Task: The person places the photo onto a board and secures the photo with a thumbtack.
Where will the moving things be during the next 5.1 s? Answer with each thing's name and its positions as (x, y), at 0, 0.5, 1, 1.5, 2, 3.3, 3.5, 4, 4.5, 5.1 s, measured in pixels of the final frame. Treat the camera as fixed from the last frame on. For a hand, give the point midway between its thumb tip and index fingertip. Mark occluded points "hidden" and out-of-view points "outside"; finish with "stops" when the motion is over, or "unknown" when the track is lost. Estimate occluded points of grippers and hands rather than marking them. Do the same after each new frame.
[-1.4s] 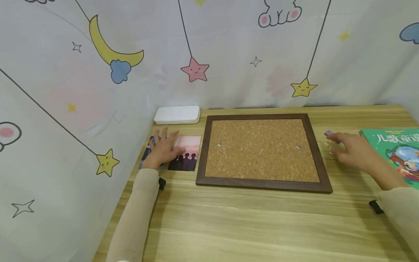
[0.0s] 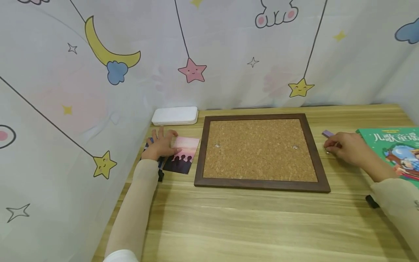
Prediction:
pink sunset photo: (182, 155) (182, 155) (182, 155) (181, 154) (182, 155) (219, 136) (226, 140) (252, 146) (268, 148) (272, 145)
small silver thumbtack: (325, 147) (325, 147) (325, 148) (320, 142) (319, 140) (302, 138) (301, 138) (296, 133) (294, 129) (286, 129)
left hand: (175, 142) (176, 143) (176, 141) (176, 140) (175, 138) (205, 118) (213, 122) (238, 126) (254, 129) (258, 128)
right hand: (319, 147) (319, 147) (319, 147) (315, 143) (315, 140) (296, 139) (295, 137) (291, 132) (289, 129) (280, 128)

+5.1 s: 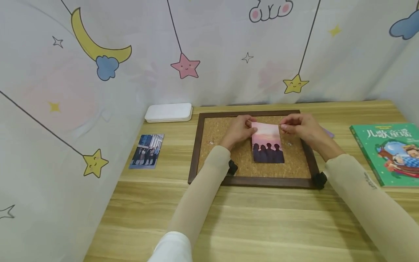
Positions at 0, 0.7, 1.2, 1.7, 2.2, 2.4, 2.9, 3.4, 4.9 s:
small silver thumbtack: (280, 126) (274, 127) (264, 128) stops
left hand: (253, 125) (252, 126) (252, 128) (251, 128) (251, 128) (251, 128) (251, 128) (251, 128) (227, 124)
right hand: (275, 126) (268, 128) (260, 129) (259, 132) (259, 131) (260, 129) (260, 130) (261, 131) (295, 123)

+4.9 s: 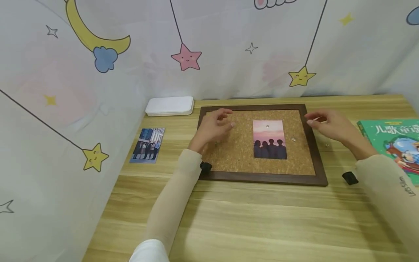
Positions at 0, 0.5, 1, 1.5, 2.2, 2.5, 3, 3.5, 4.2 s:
blue group photo: (148, 145) (148, 145) (148, 145) (152, 145) (151, 145) (151, 145) (150, 144) (155, 140) (179, 133)
small silver thumbtack: (327, 145) (327, 145) (327, 145) (325, 146) (325, 137) (319, 132) (303, 127) (295, 123) (288, 123)
left hand: (229, 119) (182, 120) (153, 127) (147, 133) (150, 136) (151, 137) (145, 136) (143, 127) (169, 119)
right hand: (300, 119) (319, 140) (321, 145) (320, 145) (319, 137) (313, 133) (297, 126) (290, 123) (283, 123)

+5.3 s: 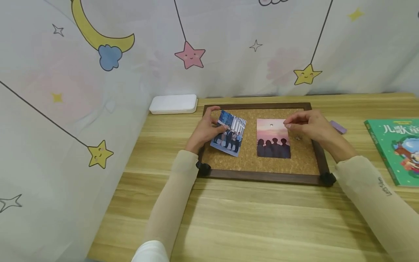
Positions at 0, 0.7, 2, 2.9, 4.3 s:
small silver thumbtack: (285, 124) (283, 124) (273, 110) (254, 109) (235, 121)
left hand: (220, 118) (224, 118) (228, 125) stops
right hand: (281, 124) (280, 124) (268, 111) (248, 109) (231, 122)

